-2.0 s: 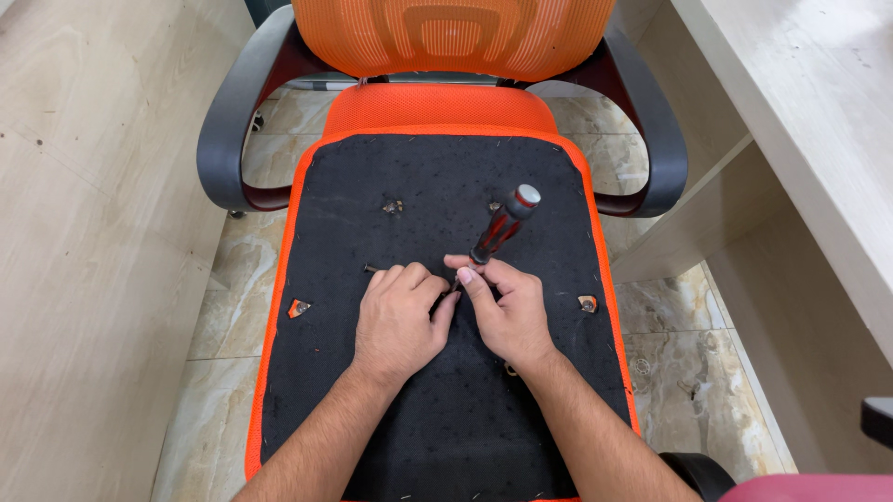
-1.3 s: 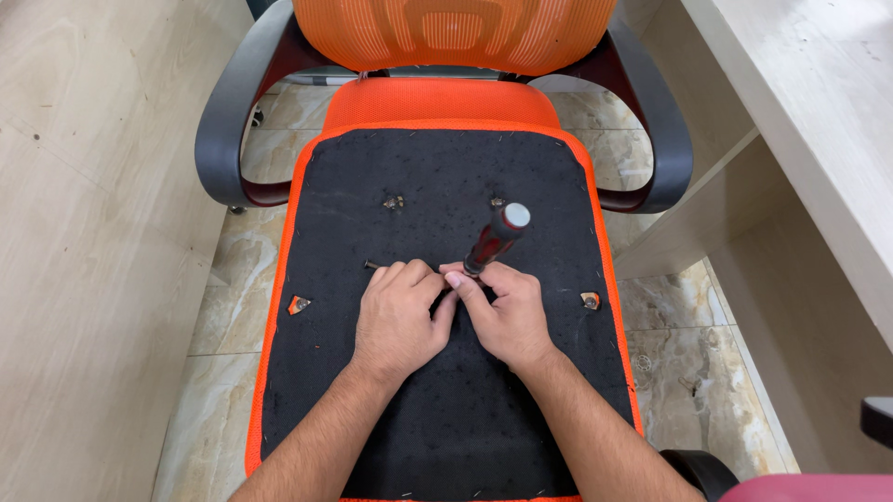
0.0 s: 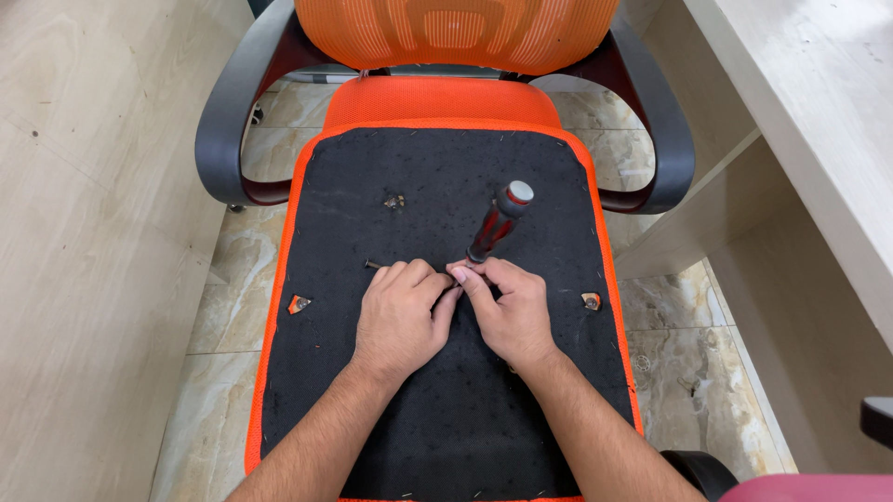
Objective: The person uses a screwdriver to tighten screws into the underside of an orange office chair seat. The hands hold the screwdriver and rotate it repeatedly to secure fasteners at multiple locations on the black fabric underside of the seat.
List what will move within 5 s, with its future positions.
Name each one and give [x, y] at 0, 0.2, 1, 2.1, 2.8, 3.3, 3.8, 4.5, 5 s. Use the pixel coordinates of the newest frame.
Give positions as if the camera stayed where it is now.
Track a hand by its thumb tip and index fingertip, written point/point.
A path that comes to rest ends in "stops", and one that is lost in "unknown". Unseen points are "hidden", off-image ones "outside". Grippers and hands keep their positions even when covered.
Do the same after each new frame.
right hand: [460, 271]/[456, 264] [458, 273]/[452, 263] [455, 275]/[453, 264] [457, 270]/[457, 267] [475, 257]/[474, 246] [477, 257]/[472, 231] [472, 262]/[472, 235] [469, 256]/[468, 242] [483, 256]/[476, 234]

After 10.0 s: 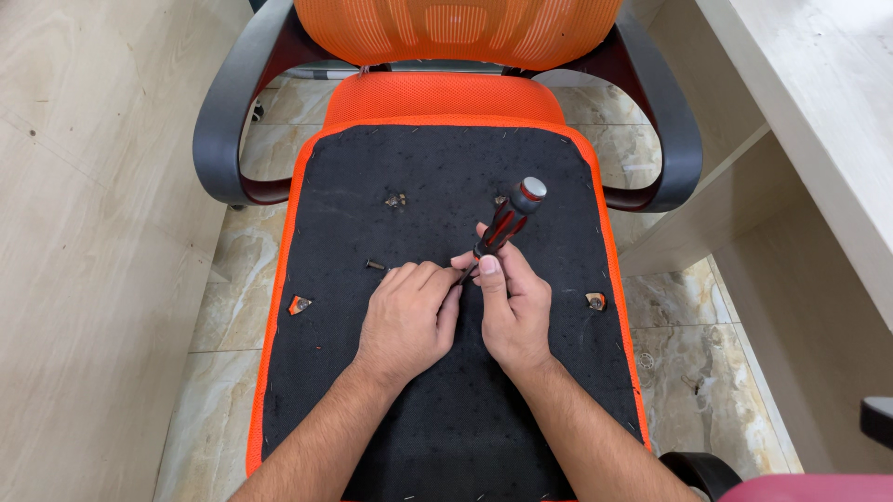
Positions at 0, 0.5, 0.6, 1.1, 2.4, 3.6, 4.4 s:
red and black screwdriver: [497, 233] [494, 238] [492, 234] [490, 237] [469, 233] [495, 227] [493, 233]
right hand: [484, 258]/[479, 236] [476, 260]/[478, 242] [478, 260]/[477, 236] [479, 261]/[478, 238] [456, 268]/[458, 259] stops

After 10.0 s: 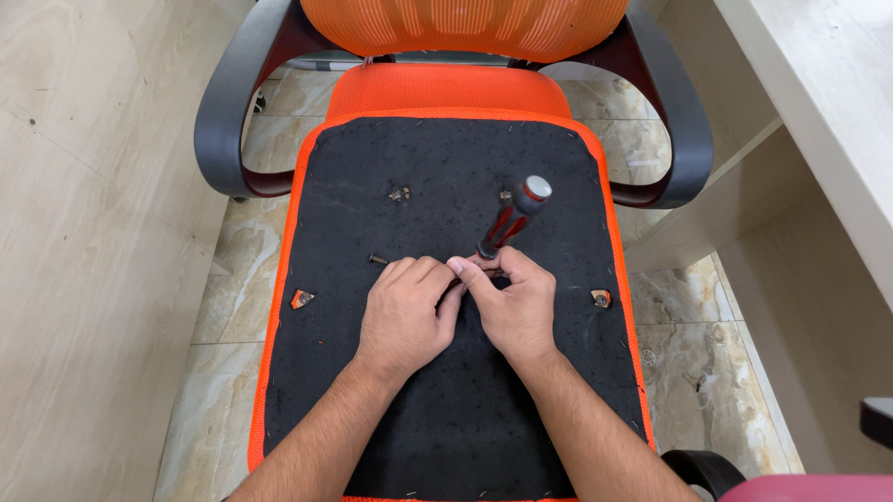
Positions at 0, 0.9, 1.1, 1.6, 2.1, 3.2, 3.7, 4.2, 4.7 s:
red and black screwdriver: [500, 233] [504, 230] [497, 228] [502, 233] [513, 240] [527, 263] [535, 274] [532, 266] [525, 264]
right hand: [460, 262]/[465, 264] [461, 261]/[465, 264] [461, 262]/[466, 265] [465, 262]/[463, 258] [489, 262]/[502, 217] [540, 263]/[554, 235] [532, 276]/[549, 250] [534, 253]/[551, 240] [530, 242]/[558, 244]

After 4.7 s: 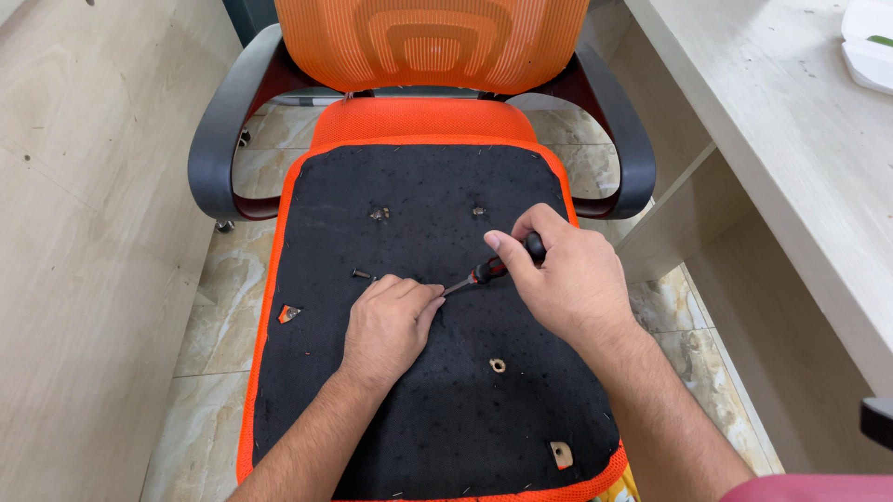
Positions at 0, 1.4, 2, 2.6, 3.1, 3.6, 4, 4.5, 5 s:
red and black screwdriver: [497, 266] [507, 268] [507, 268] [539, 242] [530, 199] [524, 201] [537, 181] [542, 188] [540, 188]
left hand: [443, 301]/[439, 291] [443, 299]/[439, 292] [442, 299]/[438, 292] [441, 301]/[437, 277] [437, 304]/[435, 280] [425, 276]/[411, 237] [420, 269]/[392, 226] stops
right hand: [500, 246]/[526, 247] [521, 243]/[533, 247] [513, 259]/[535, 225] [512, 242]/[516, 233] [502, 204]/[512, 200] [481, 230]/[485, 230] [492, 210]/[493, 208] [497, 204]/[495, 201] [498, 204]/[495, 202]

